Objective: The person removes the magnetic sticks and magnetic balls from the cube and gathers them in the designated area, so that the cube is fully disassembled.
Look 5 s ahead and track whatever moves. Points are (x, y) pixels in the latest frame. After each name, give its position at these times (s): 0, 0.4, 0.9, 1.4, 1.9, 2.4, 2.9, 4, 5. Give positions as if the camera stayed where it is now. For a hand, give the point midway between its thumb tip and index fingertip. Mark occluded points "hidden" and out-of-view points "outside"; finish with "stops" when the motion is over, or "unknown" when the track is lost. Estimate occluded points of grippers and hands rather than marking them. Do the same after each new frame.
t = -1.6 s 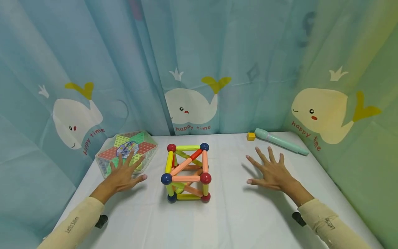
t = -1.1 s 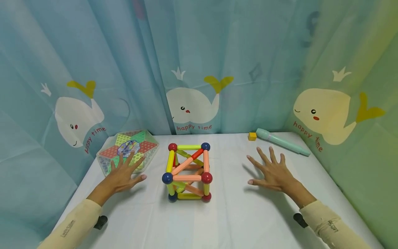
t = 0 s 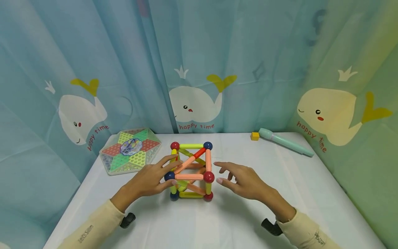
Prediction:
red magnetic ball: (209, 177) (209, 177) (209, 178) (209, 178) (209, 177) (211, 176) (212, 177) (238, 158) (238, 153)
left hand: (187, 173) (193, 177) stops
right hand: (223, 173) (214, 177) (210, 180) (209, 179) (210, 179) (214, 178) (213, 178) (240, 161) (243, 153)

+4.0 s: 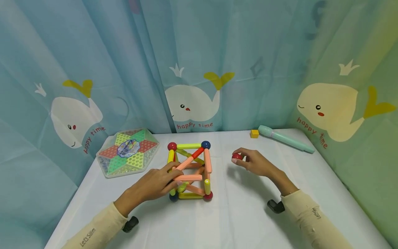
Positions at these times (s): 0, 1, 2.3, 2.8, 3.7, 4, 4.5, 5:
long yellow magnetic stick: (207, 187) (207, 187) (207, 187) (207, 187) (207, 187) (207, 187) (211, 187) (220, 185)
right hand: (240, 161) (242, 152) (243, 153) (244, 153) (225, 179) (214, 194) (217, 194) (225, 189)

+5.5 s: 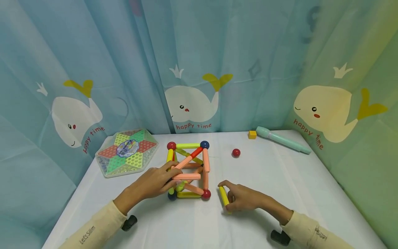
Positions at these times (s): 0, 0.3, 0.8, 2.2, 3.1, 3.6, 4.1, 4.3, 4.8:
long yellow magnetic stick: (224, 198) (219, 203) (218, 205) stops
pink magnetic stick: (206, 160) (206, 160) (206, 160) (206, 160) (206, 160) (208, 156) (214, 148) (215, 144) (223, 159)
right hand: (228, 198) (224, 201) (223, 201) (219, 157) (212, 157) (213, 154) (214, 151) (216, 151) (224, 159)

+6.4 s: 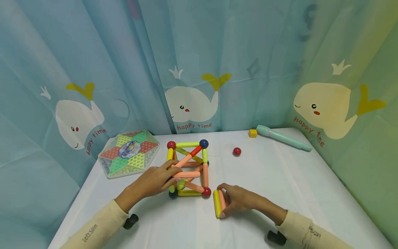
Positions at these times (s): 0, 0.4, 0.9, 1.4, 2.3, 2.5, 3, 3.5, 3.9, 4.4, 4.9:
pink magnetic stick: (187, 174) (187, 174) (187, 174) (186, 175) (210, 171) (223, 175) (231, 195) (229, 201) (228, 204) stops
right hand: (227, 203) (225, 203) (226, 197) (206, 174) (218, 176) (230, 180) (240, 194) (230, 198) stops

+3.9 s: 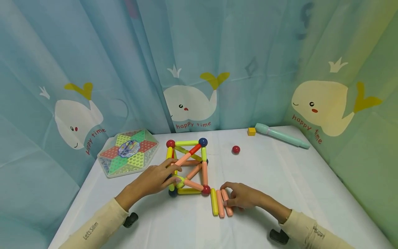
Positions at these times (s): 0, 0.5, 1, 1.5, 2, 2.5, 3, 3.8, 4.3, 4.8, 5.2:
right hand: (228, 198) (228, 197) (230, 196) (219, 183) (195, 185) (193, 183) (194, 182) (200, 187) (201, 187) (201, 186) (198, 182)

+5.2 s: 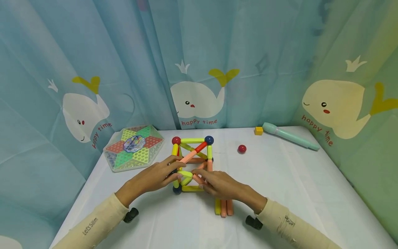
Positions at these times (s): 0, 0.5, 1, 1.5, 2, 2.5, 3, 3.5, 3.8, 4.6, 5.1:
pink magnetic stick: (198, 180) (208, 179) (228, 182) (239, 192) (236, 202) (237, 204) (236, 208) stops
left hand: (191, 173) (191, 172) (191, 173) (191, 172) (191, 172) (191, 172) (191, 171) (182, 141) (189, 139) (193, 143) (192, 143)
right hand: (203, 181) (211, 176) (233, 181) (244, 190) (241, 201) (240, 203) (241, 194) (222, 178) (202, 176) (186, 178) (190, 178)

